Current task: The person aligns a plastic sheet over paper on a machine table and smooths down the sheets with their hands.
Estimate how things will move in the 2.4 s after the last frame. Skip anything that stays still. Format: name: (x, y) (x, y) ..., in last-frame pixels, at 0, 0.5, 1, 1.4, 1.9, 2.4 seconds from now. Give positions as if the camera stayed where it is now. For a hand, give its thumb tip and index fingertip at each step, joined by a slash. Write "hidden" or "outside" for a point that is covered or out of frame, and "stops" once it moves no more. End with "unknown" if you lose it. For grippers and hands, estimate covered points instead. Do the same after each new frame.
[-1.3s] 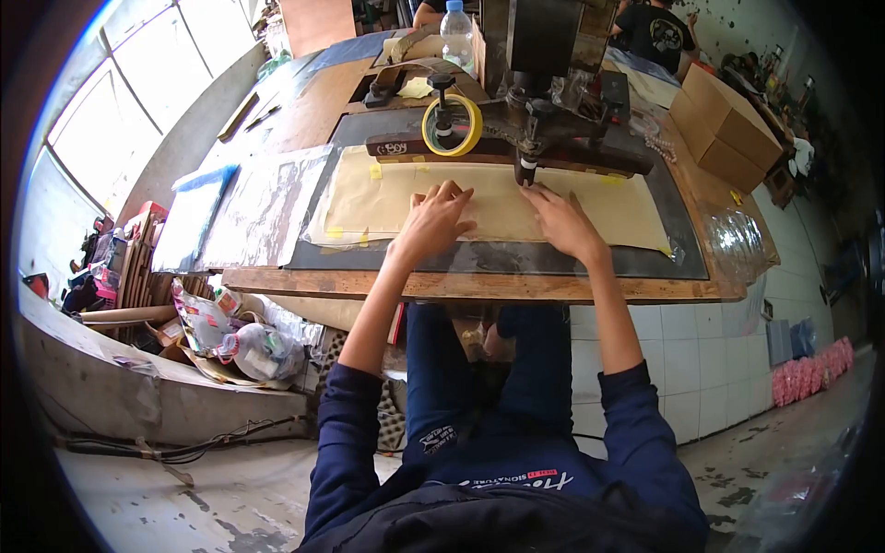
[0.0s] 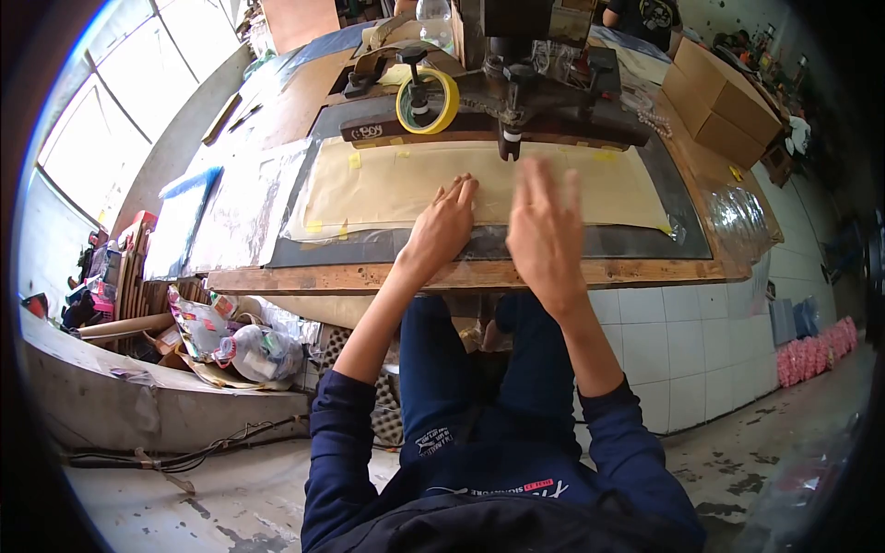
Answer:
clear plastic sheet: (487, 229) (488, 238) (478, 256) (493, 258) (496, 243) hidden
left hand: (468, 210)/(469, 179) (461, 229)/(455, 188) (402, 221)/(366, 195) (451, 245)/(435, 202) (482, 253)/(450, 210) unknown
right hand: (534, 189)/(543, 162) (516, 216)/(543, 183) (532, 230)/(566, 186) (556, 230)/(590, 195) (518, 237)/(540, 198) unknown

